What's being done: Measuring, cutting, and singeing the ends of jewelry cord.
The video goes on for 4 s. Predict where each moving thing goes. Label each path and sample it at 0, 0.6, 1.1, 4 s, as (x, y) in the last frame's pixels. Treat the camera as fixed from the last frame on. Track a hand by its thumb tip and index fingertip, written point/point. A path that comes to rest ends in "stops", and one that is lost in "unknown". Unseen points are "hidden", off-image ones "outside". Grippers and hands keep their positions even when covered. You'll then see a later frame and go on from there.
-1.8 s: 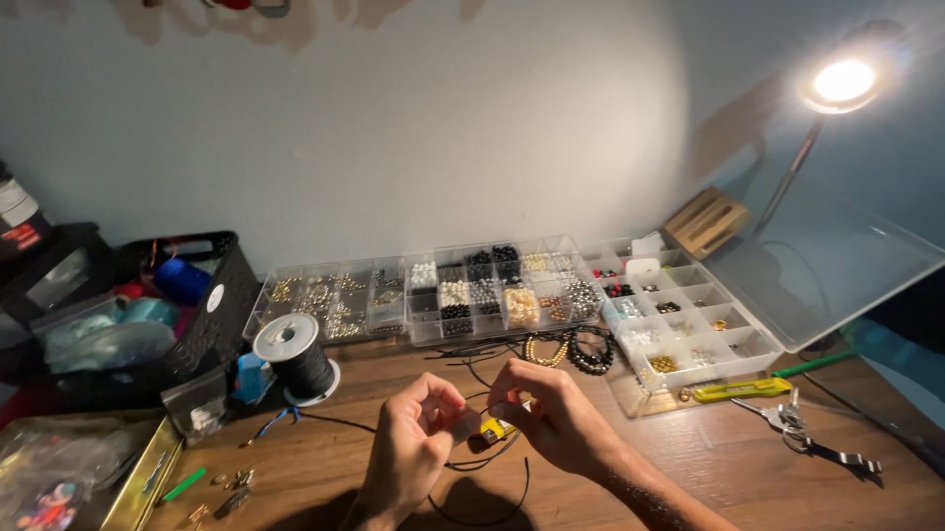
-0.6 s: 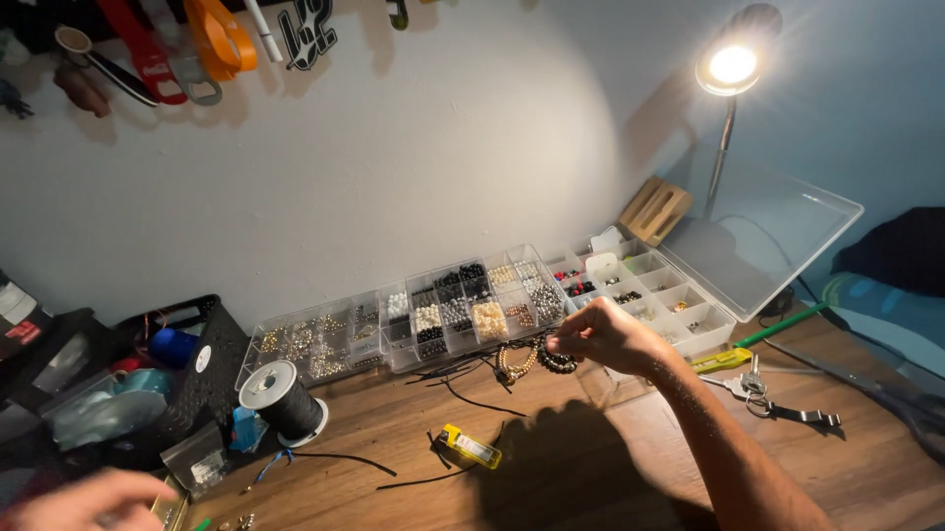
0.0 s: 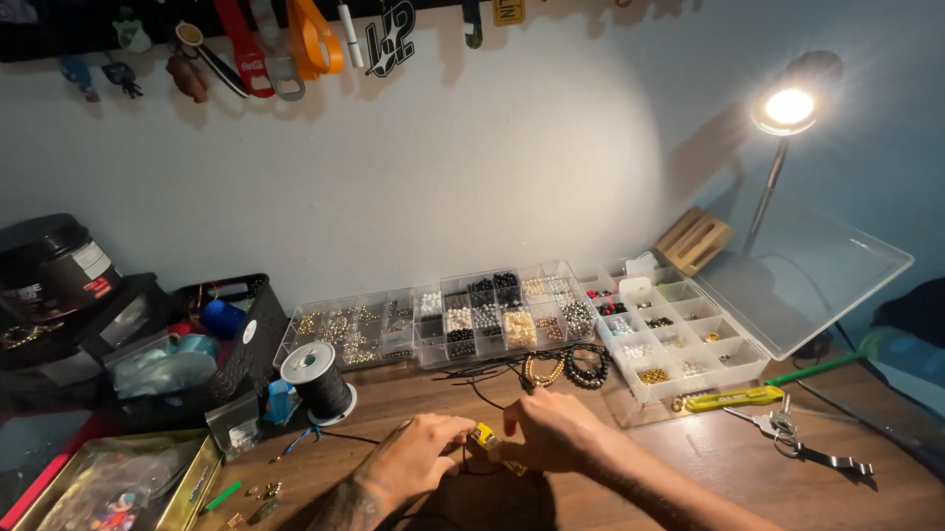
yellow lighter: (496, 447) (543, 415) (500, 442) (569, 471)
black cord piece: (475, 472) (580, 464) (565, 485) (414, 492)
left hand: (453, 464)/(476, 431) (450, 381)/(461, 388) (488, 428)/(502, 415) (429, 400)/(431, 415)
right hand: (493, 457)/(513, 440) (561, 429)/(571, 422) (513, 456)/(516, 442) unknown

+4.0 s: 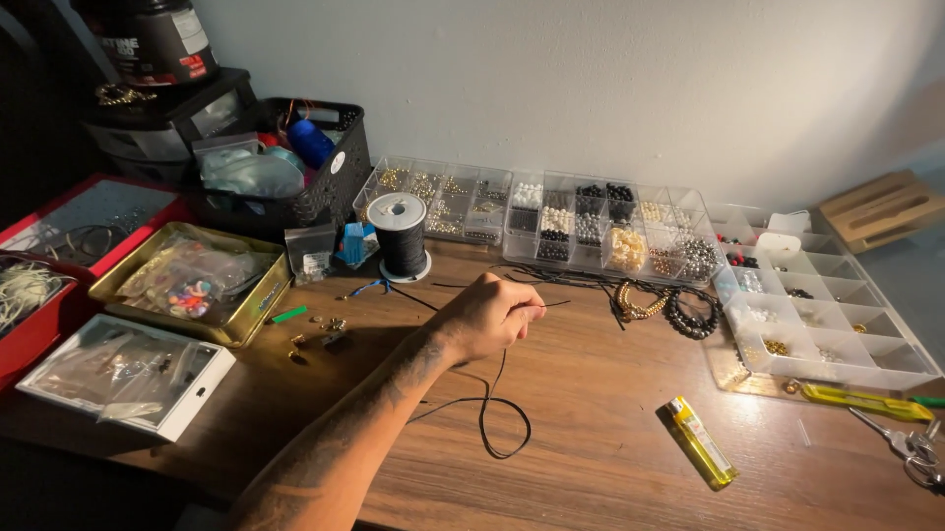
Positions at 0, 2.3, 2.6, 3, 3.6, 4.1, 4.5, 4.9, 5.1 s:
yellow lighter: (700, 441) (700, 441) (681, 395) (622, 307) (617, 329) (615, 343) stops
black cord piece: (495, 395) (506, 426) (506, 425) (504, 417) (508, 420) stops
left hand: (538, 308)/(534, 325) (581, 339)/(591, 325) (578, 336)/(573, 347) (564, 307)/(560, 324) (577, 332)/(578, 343) (571, 342)/(587, 344) (577, 335)/(576, 344) stops

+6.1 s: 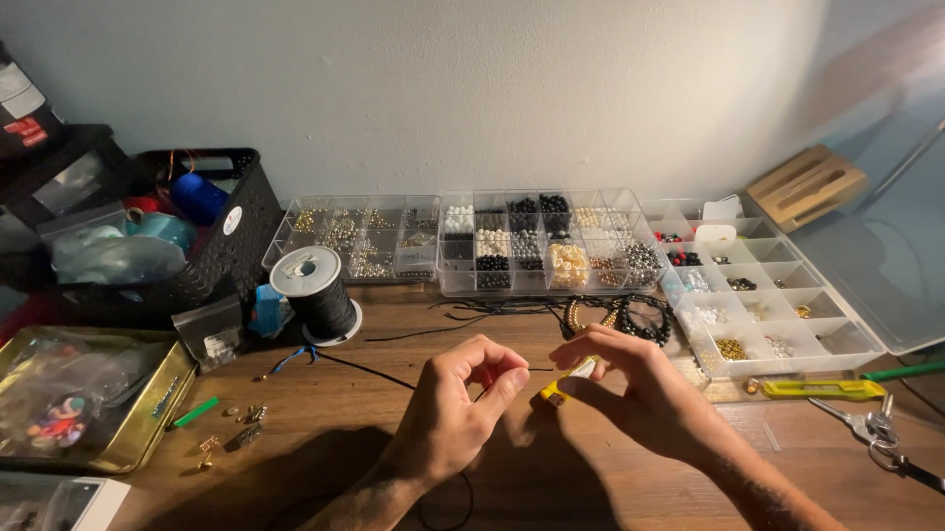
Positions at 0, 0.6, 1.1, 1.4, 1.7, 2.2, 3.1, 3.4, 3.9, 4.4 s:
yellow lighter: (569, 382) (565, 394) (565, 394) (565, 394) (565, 394) (565, 394) (565, 376) (551, 370) (567, 378) (562, 378)
left hand: (523, 373)/(525, 375) (531, 378)/(533, 380) (528, 374)/(530, 377) (526, 373)/(527, 377) (528, 375)/(524, 379) (534, 382)/(530, 383) (512, 357)/(511, 374) (517, 361)/(519, 376) (527, 371)/(528, 383) (529, 373)/(528, 381)
right hand: (564, 381)/(553, 367) (548, 370)/(554, 400) (547, 374)/(543, 384) (546, 380)/(540, 365) (554, 369)/(561, 377) (557, 369)/(560, 380) (554, 389)/(564, 370) (555, 373)/(534, 390) (566, 381)/(593, 404) (554, 375)/(589, 402)

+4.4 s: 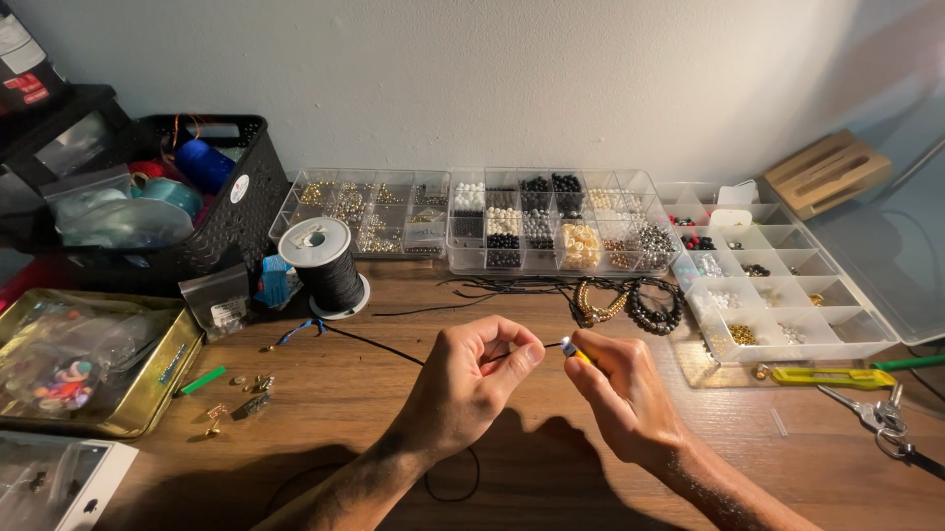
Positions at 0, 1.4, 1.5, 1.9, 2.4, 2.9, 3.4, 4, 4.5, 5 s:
yellow lighter: (579, 355) (577, 390) stops
right hand: (568, 354)/(601, 382) (565, 347)/(558, 345) (567, 346)/(560, 344) (564, 346)/(559, 346) (568, 344)/(563, 343) (568, 345)/(563, 344) (572, 339)/(567, 332) (572, 347)/(562, 351) (574, 344)/(572, 360) (566, 364)/(564, 349)

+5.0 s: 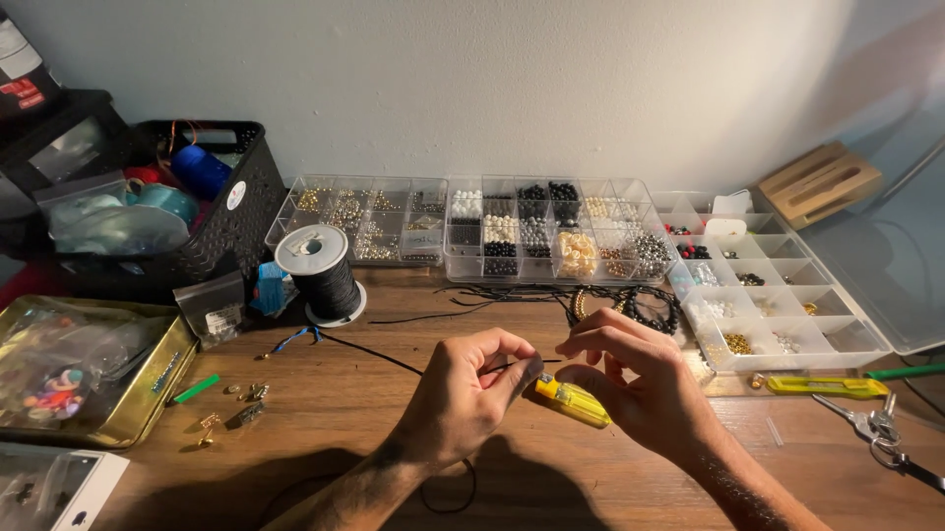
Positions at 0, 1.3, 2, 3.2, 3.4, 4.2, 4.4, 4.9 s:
yellow lighter: (573, 400) (573, 400) (594, 353) (573, 357) (570, 359) (569, 357) (566, 360) (550, 383)
left hand: (539, 366)/(541, 368) (532, 351)/(534, 358) (523, 348)/(530, 346) (537, 355)/(540, 358) stops
right hand: (561, 373)/(559, 359) (681, 341)/(627, 322) (576, 371)/(563, 351) (563, 360)/(583, 392) (558, 364)/(579, 394) (559, 362)/(582, 394) (551, 365)/(568, 382) (568, 349)/(559, 345)

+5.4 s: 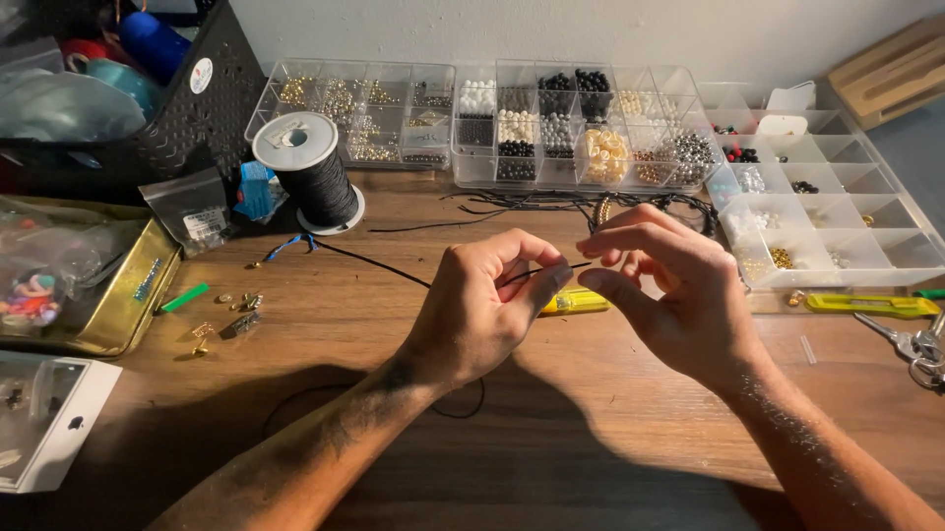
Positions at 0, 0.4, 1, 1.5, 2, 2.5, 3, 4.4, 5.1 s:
yellow lighter: (576, 301) (576, 301) (576, 301) (567, 303) (604, 260) (601, 263) (590, 263) (587, 308) (587, 308)
left hand: (569, 276)/(566, 276) (566, 273)/(563, 274) (557, 264)/(554, 271) (549, 252)/(551, 255) (555, 261)/(559, 265) (558, 264)/(561, 271) (556, 264)/(560, 269) (571, 279)/(578, 273) (570, 283)/(574, 276)
right hand: (581, 276)/(578, 253) (597, 271)/(607, 248) (726, 186)/(746, 280) (564, 318)/(561, 298) (591, 276)/(579, 289) (596, 267)/(587, 302) (581, 271)/(590, 305) (578, 270)/(577, 253) (579, 280)/(582, 233)

